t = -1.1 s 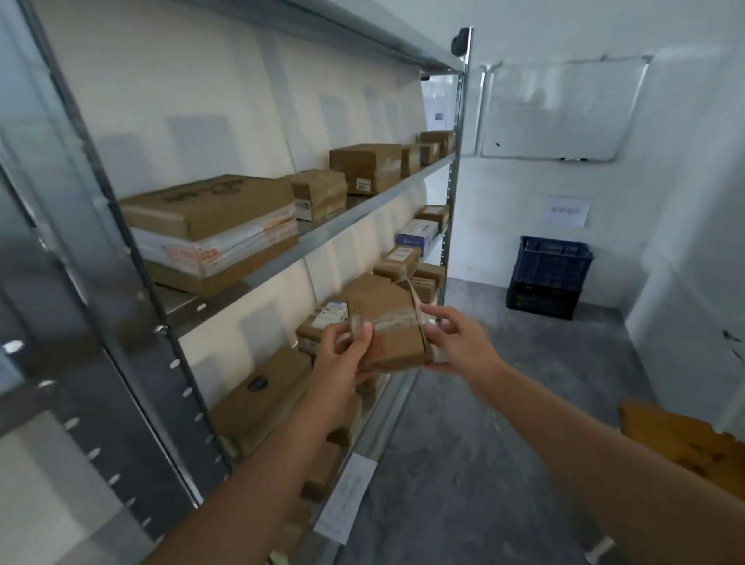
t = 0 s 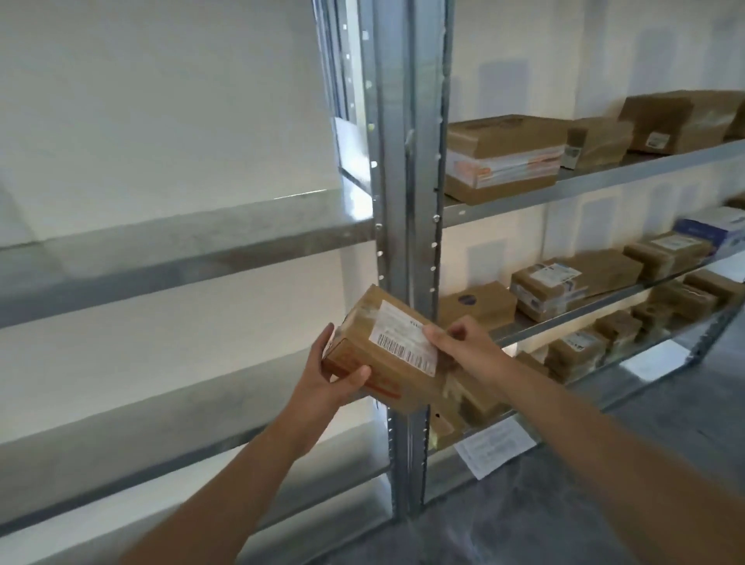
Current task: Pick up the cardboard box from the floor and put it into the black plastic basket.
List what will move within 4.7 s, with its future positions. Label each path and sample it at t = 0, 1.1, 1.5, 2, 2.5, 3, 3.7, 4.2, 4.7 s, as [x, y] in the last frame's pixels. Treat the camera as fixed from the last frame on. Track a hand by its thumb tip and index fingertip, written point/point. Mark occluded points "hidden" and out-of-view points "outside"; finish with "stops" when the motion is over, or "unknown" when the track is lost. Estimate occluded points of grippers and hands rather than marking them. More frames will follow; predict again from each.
small taped cardboard box with barcode label: [388, 348] outside hidden hidden hidden hidden outside outside outside
left hand: [374, 372]/[341, 329] outside unknown
right hand: [426, 326]/[440, 336] outside outside outside unknown

